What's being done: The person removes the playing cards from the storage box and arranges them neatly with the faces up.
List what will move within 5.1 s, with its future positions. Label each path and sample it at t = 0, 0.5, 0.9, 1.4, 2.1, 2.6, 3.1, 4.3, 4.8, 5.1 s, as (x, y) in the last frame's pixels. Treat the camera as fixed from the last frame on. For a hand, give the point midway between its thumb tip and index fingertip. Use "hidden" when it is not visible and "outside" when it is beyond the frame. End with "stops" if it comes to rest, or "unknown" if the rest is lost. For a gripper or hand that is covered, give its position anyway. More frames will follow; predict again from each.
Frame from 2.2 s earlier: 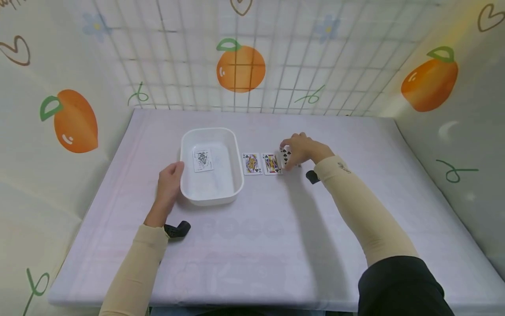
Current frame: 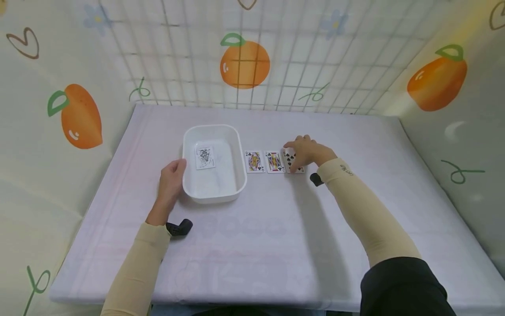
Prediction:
right hand: (302, 159) (297, 151) (287, 144) (273, 140) (248, 140) (232, 144) (223, 147) (212, 156) stops

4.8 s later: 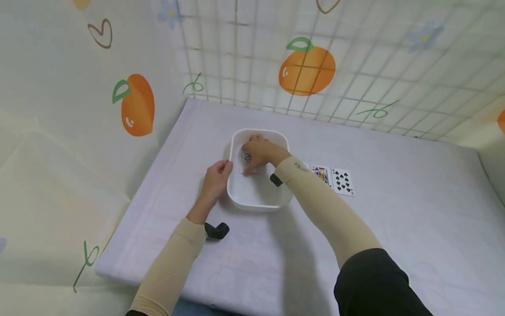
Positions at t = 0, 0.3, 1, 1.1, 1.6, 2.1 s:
joker playing card: (248, 159) (248, 159) (248, 158) (248, 158) (250, 155) (265, 150)
right hand: (258, 161) (258, 161) (258, 161) (258, 161) (262, 158) (276, 155)

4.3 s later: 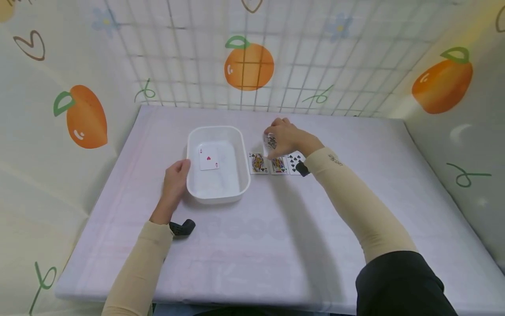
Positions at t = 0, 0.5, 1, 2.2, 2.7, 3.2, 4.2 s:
joker playing card: (271, 141) (279, 144) (288, 147) (305, 158) (311, 159) (315, 160) (316, 161)
right hand: (281, 147) (289, 148) (298, 151) (316, 160) (320, 162) stops

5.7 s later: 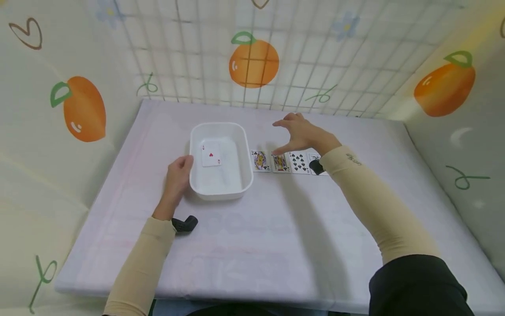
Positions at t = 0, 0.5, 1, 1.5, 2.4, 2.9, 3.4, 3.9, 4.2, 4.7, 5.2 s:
right hand: (289, 140) (275, 139) (258, 139) (242, 141) (226, 144) (218, 148) (217, 154) (220, 155) (220, 154) stops

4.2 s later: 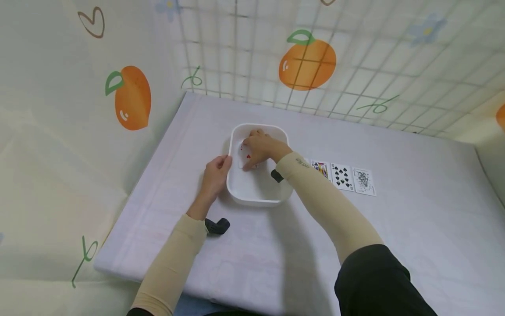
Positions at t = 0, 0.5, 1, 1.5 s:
right hand: (259, 157) (259, 157) (262, 155) (268, 152)

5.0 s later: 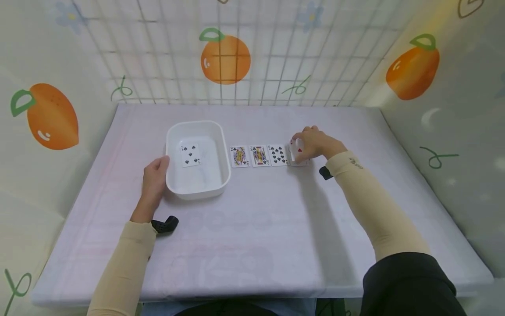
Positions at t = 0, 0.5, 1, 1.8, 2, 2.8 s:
ace of hearts playing card: (299, 150) (311, 152) (313, 151) (315, 154) stops
right hand: (309, 151) (319, 152) (321, 152) (322, 155) (322, 154) (309, 139)

